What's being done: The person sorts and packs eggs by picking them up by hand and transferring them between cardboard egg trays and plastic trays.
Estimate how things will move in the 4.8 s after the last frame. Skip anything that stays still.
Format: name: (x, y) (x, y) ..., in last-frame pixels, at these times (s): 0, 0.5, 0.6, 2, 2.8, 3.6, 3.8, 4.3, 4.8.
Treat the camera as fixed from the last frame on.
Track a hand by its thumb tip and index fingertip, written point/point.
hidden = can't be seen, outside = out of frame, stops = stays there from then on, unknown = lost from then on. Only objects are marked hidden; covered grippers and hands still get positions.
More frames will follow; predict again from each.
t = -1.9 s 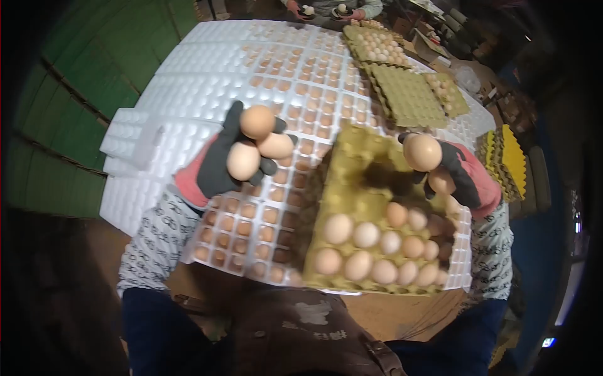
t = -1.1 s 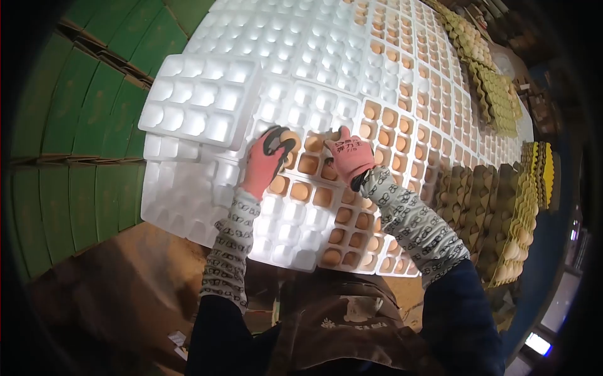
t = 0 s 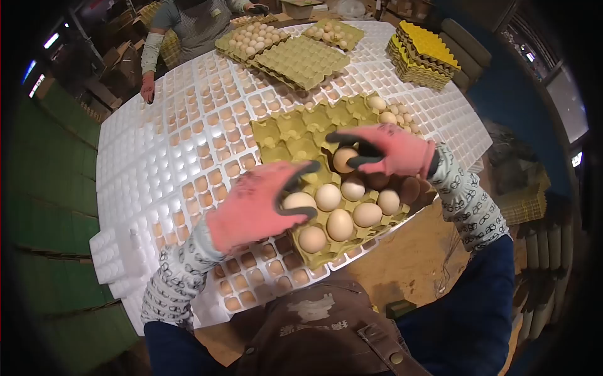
handful of brown eggs: (299, 204) (264, 179) (314, 190) (179, 303) hidden hidden hidden hidden hidden
handful of brown eggs: (347, 160) (385, 134) (374, 128) (198, 286) hidden hidden hidden hidden hidden
handful of brown eggs: hidden hidden hidden hidden (336, 230) (357, 176) (376, 174) (213, 286) (190, 325)
handful of brown eggs: hidden hidden hidden hidden hidden (434, 170) (408, 147) (338, 279) (209, 303)
left hand: (310, 205)/(305, 167) (291, 180)/(293, 161) (321, 197)/(313, 178) (181, 307)/(172, 296) (208, 289)/(199, 275) (373, 193)/(365, 159) (372, 185)/(371, 156) (188, 274)/(223, 269) (187, 326)/(182, 316)
right hand: (358, 166)/(335, 134) (398, 136)/(369, 102) (391, 160)/(365, 137) (197, 295)/(197, 281) (396, 233)/(394, 188) (435, 188)/(425, 149) (412, 182)/(399, 154) (336, 263)/(321, 252) (221, 320)/(203, 306)

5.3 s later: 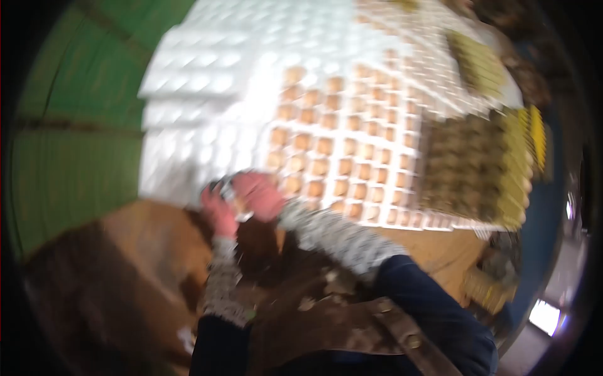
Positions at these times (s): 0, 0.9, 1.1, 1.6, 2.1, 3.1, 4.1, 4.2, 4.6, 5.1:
olive cardboard egg tray: (514, 167) (514, 167) (514, 167) (514, 167) (514, 167) (514, 167) (514, 167) (514, 167) (514, 167) (514, 110)
white plastic egg tray stack: (196, 64) (196, 64) (196, 64) (196, 64) (196, 64) (196, 64) (443, 67) (452, 71) stops
white plastic egg tray stack: (184, 113) (184, 113) (184, 113) (184, 113) (184, 113) (184, 113) (331, 66) (370, 71) (414, 104) (421, 93)
handful of brown eggs: hidden (536, 175) (527, 185) (528, 173) (531, 159) (224, 178) hidden hidden hidden hidden
handful of brown eggs: hidden (536, 209) (527, 181) (537, 212) (542, 219) (251, 129) hidden hidden hidden hidden
left hand: (221, 194)/(216, 183) (535, 184)/(537, 172) (523, 193)/(531, 176) (528, 177)/(531, 164) (532, 164)/(534, 147) (230, 181)/(216, 167) (342, 143)/(338, 118) (381, 140)/(376, 119) (425, 156)/(424, 139) (501, 141)/(505, 120)
right hand: (239, 202)/(231, 188) (542, 201)/(540, 195) (526, 185)/(529, 174) (530, 224)/(537, 205) (550, 219)/(543, 204) (246, 128)/(244, 116) (427, 69)/(444, 67) (426, 67)/(450, 62) (539, 204)/(545, 197) (546, 158)/(544, 154)

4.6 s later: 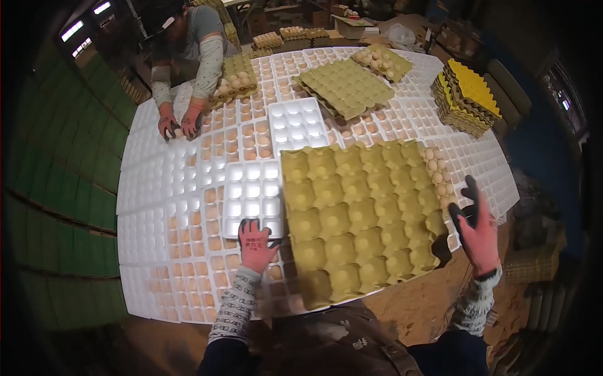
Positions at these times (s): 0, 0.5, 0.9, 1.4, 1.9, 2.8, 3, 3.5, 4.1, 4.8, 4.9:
olive cardboard egg tray: (363, 216) (392, 99) (352, 80) stops
handful of brown eggs: hidden (310, 164) (305, 166) (308, 186) (302, 184) (160, 203) hidden hidden hidden hidden hidden
handful of brown eggs: hidden hidden hidden (367, 132) (341, 164) (178, 194) hidden hidden hidden hidden hidden
handful of brown eggs: hidden hidden hidden hidden hidden hidden hidden hidden (349, 231) (319, 264) (322, 263)
handful of brown eggs: hidden hidden hidden hidden hidden hidden hidden hidden (362, 183) (387, 204) (365, 201)
left hand: (278, 243)/(268, 229) (287, 200)/(275, 173) (317, 170)/(291, 157) (310, 199)/(304, 171) (308, 228)/(305, 194) (160, 198)/(156, 195) (159, 181)/(157, 173) (259, 221)/(260, 194) (356, 240)/(342, 220) (309, 281)/(314, 252) (313, 280)/(320, 249)
right hand: (455, 209)/(472, 181) (465, 112)/(462, 110) (351, 116)/(343, 98) (356, 127)/(337, 123) (347, 180)/(331, 157) (176, 199)/(175, 187) (184, 187)/(185, 178) (335, 202)/(320, 163) (369, 218)/(357, 190) (394, 194)/(377, 183) (375, 205)/(358, 192)

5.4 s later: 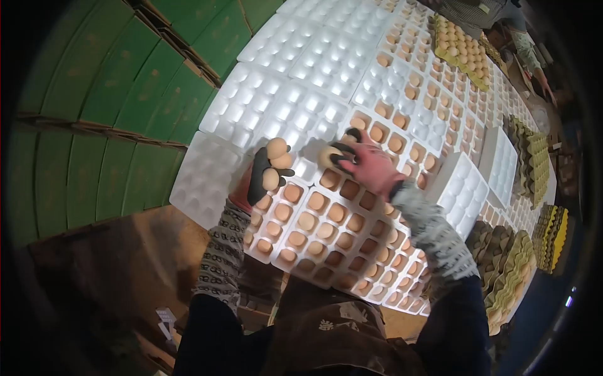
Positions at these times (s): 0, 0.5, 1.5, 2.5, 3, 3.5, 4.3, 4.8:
handful of brown eggs: hidden hidden (545, 261) (532, 260) (261, 171) (242, 175) hidden hidden
handful of brown eggs: hidden hidden (530, 295) (545, 276) (325, 177) (282, 110) hidden hidden
left hand: (272, 151)/(281, 146) (276, 114)/(271, 99) (544, 270)/(548, 257) (540, 255)/(532, 258) (261, 169)/(268, 162) (244, 175)/(236, 160) (386, 192)/(399, 171) (522, 305)/(524, 293)
right hand: (339, 161)/(338, 142) (306, 119)/(308, 106) (528, 300)/(536, 288) (552, 277)/(543, 266) (332, 189)/(331, 167) (277, 109)/(279, 100) (518, 303)/(531, 287) (513, 312)/(519, 303)

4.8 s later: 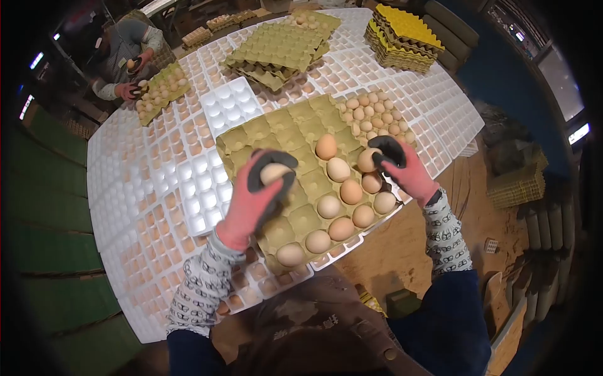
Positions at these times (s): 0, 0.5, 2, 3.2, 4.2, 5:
handful of brown eggs: (274, 174) (299, 129) (148, 338) hidden hidden hidden
handful of brown eggs: (369, 160) (402, 161) (146, 325) hidden hidden hidden
handful of brown eggs: hidden hidden hidden hidden (325, 209) (139, 334)
handful of brown eggs: hidden hidden hidden hidden (366, 205) (131, 308)
left hand: (289, 176)/(288, 159) (318, 139)/(311, 111) (152, 339)/(144, 341) (298, 280)/(299, 243) (321, 223)/(308, 195) (137, 337)/(139, 330)
right hand: (380, 160)/(377, 140) (407, 171)/(394, 148) (149, 328)/(146, 328) (384, 212)/(384, 189) (366, 217)/(360, 192) (134, 309)/(128, 301)

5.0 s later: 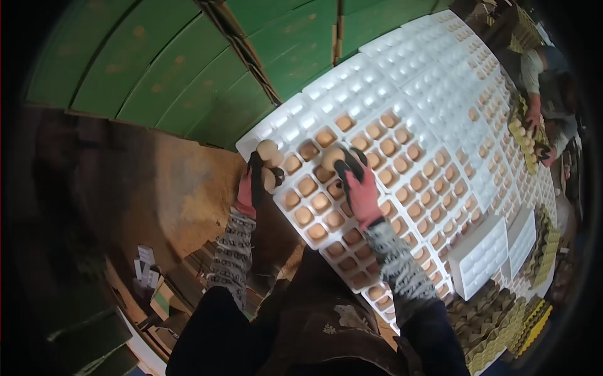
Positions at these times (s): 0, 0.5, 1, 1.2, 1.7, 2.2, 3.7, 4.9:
olive cardboard egg tray: (499, 337) (499, 337) (499, 337) (499, 337) (513, 326) (551, 268) (554, 257) (554, 257)
handful of brown eggs: (269, 162) (256, 133) hidden hidden hidden hidden hidden hidden
handful of brown eggs: (336, 160) (308, 102) hidden hidden hidden hidden hidden hidden
handful of brown eggs: hidden hidden hidden hidden (512, 312) (513, 313) (367, 204) hidden
left hand: (263, 160)/(273, 156) (263, 136)/(250, 120) (257, 142)/(255, 127) (356, 179)/(364, 162) (498, 320)/(515, 308) (509, 316)/(520, 304) (360, 196)/(370, 190) (363, 88)/(369, 79)
right hand: (344, 174)/(347, 153) (302, 103)/(298, 93) (443, 246)/(464, 223) (494, 360)/(507, 360) (511, 363)/(511, 357) (542, 287)/(543, 288) (469, 221)/(457, 212) (495, 261)/(510, 245)

